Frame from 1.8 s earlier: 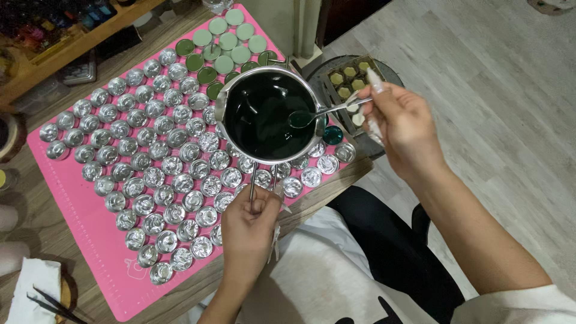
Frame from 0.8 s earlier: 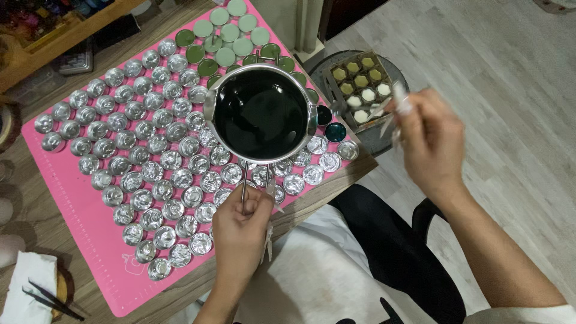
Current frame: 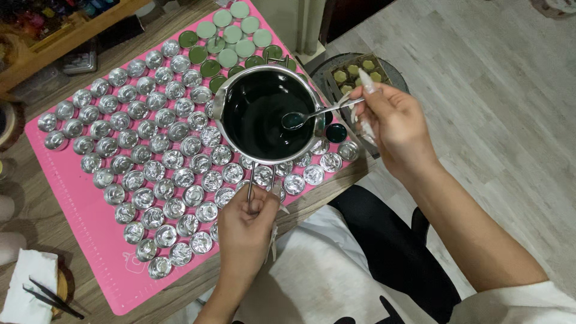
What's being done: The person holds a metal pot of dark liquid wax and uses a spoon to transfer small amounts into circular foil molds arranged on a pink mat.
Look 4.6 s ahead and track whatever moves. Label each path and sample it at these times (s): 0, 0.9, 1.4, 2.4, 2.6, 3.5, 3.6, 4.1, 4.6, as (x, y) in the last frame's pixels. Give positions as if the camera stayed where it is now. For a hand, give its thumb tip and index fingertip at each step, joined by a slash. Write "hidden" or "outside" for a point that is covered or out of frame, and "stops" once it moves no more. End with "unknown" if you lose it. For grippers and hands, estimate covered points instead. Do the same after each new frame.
steel wax melting pot: (268, 114) (260, 114) stops
long metal spoon: (328, 109) (377, 126) (338, 100) (359, 106) (372, 120) (319, 110) (319, 114) (336, 108) (376, 118)
right hand: (368, 86)/(353, 98) (406, 118)/(391, 125) (389, 90)/(371, 98) (414, 87)/(395, 98) (418, 101)/(401, 111) (346, 93)/(332, 102) (343, 96)/(328, 108) (381, 87)/(367, 98) (418, 102)/(401, 110)

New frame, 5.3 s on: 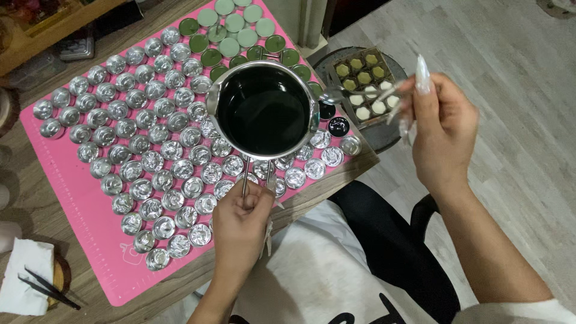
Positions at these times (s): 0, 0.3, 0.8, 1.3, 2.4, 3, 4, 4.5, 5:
steel wax melting pot: (264, 110) (266, 110) (265, 111) (257, 109) (262, 111) (281, 113) (272, 113) (274, 116) (279, 118)
long metal spoon: (364, 92) (317, 109) (331, 105) (371, 119) (335, 98) (333, 112) (381, 141) (341, 116) (337, 118)
left hand: (272, 190)/(266, 207) (273, 188)/(266, 206) (272, 191)/(265, 207) (266, 188)/(258, 206) (268, 191)/(263, 207) (281, 197)/(278, 210) (275, 196)/(273, 208) (278, 199)/(275, 209) (280, 200)/(278, 211)
right hand: (419, 85)/(400, 91) (344, 90)/(330, 100) (377, 82)/(361, 96) (417, 102)/(398, 110) (382, 88)/(365, 91) (377, 91)/(363, 102) (418, 131)/(402, 139) (382, 104)/(367, 108) (381, 98)/(367, 109)

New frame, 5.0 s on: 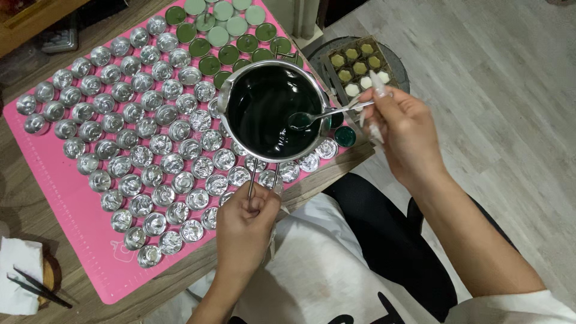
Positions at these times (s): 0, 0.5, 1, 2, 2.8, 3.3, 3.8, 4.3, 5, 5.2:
long metal spoon: (333, 112) (380, 115) (386, 128) (345, 107) (386, 129) (324, 113) (336, 110) (382, 125) (364, 97) (329, 108)
right hand: (378, 92)/(364, 103) (432, 97)/(412, 108) (416, 120)/(402, 124) (394, 88)/(378, 99) (423, 118)/(404, 127) (352, 94)/(337, 106) (384, 87)/(368, 100) (432, 106)/(410, 115) (420, 89)/(399, 97) (363, 91)/(347, 100)

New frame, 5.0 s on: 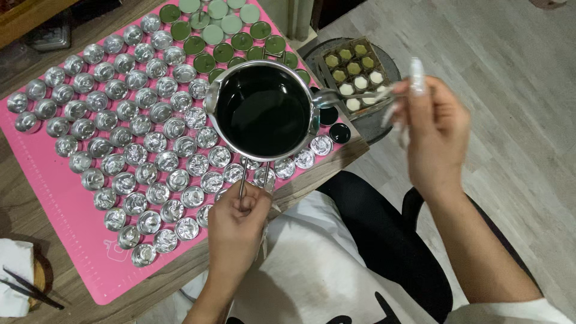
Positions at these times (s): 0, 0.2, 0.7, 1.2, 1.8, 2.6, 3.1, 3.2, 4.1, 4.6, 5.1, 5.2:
steel wax melting pot: (263, 111) (264, 112) (266, 110) (254, 108) (247, 110) (247, 112) (241, 109) (239, 109) (246, 108) (247, 108) (242, 108) (242, 109)
long metal spoon: (360, 95) (326, 107) (333, 107) (375, 124) (374, 126) (295, 110) (331, 99) (340, 102) (318, 95) (310, 108) (351, 103) (349, 110)
left hand: (267, 195)/(264, 206) (268, 195)/(266, 204) (268, 195)/(266, 206) (261, 189)/(256, 205) (256, 189)/(249, 210) (258, 192)/(254, 206) (254, 188)/(247, 208) (253, 188)/(247, 206) (259, 187)/(252, 208) (258, 190)/(254, 206) (256, 185)/(251, 205) (256, 184)/(250, 206)
right hand: (415, 88)/(394, 96) (359, 90)/(343, 98) (380, 89)/(365, 98) (422, 111)/(403, 119) (402, 123)/(389, 127) (328, 83)/(313, 97) (380, 77)/(362, 88) (385, 80)/(368, 93) (358, 83)/(343, 86) (349, 84)/(334, 95) (397, 83)/(379, 94) (387, 88)/(369, 100)

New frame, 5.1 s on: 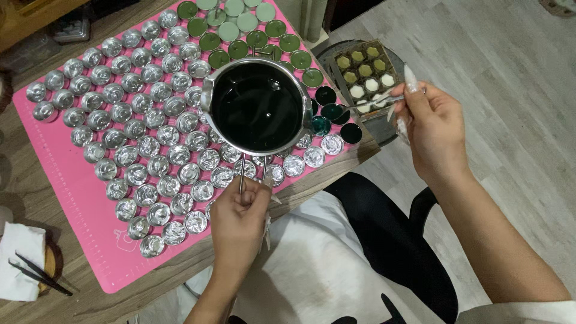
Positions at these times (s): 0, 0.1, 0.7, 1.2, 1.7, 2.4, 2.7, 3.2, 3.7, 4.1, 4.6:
long metal spoon: (364, 104) (363, 111) (322, 100) (327, 105) (355, 114) (315, 102) (309, 112) (356, 104) (359, 111) (314, 109) (326, 104)
right hand: (412, 85)/(393, 96) (401, 89)/(383, 101) (354, 86)/(338, 93) (370, 82)/(355, 96) (397, 95)/(380, 106) (346, 88)/(332, 93) (347, 88)/(330, 99) (407, 86)/(389, 96) (389, 101)/(377, 106) (346, 93)/(332, 100) (375, 82)/(360, 94)

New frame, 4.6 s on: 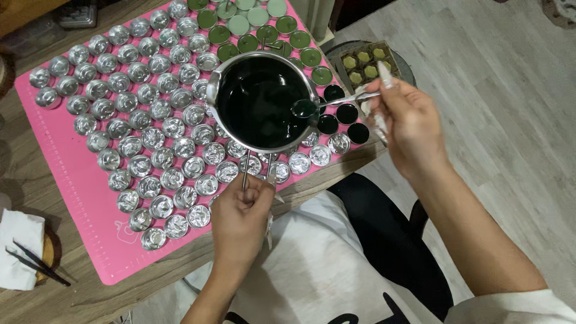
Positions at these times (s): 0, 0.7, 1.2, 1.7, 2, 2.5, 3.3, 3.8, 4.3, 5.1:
steel wax melting pot: (263, 102) (258, 101) (262, 104) (263, 103) (255, 101) (253, 101) (271, 104) (286, 108) (278, 105) (280, 108)
long metal spoon: (337, 102) (367, 121) (318, 100) (347, 99) (366, 109) (370, 113) (383, 112) (340, 114) (385, 117) (350, 102)
left hand: (270, 185)/(268, 198) (265, 185)/(265, 196) (270, 185)/(267, 198) (269, 184)/(266, 198) (265, 184)/(262, 198) (264, 181)/(260, 200) (276, 190)/(273, 201) (285, 193)/(282, 204) stops
right hand: (388, 81)/(371, 93) (390, 120)/(382, 120) (348, 80)/(332, 92) (395, 78)/(379, 88) (414, 91)/(398, 101) (412, 100)/(393, 109) (434, 104)/(412, 111) (375, 95)/(360, 105) (435, 102)/(416, 114) (394, 94)/(378, 99)

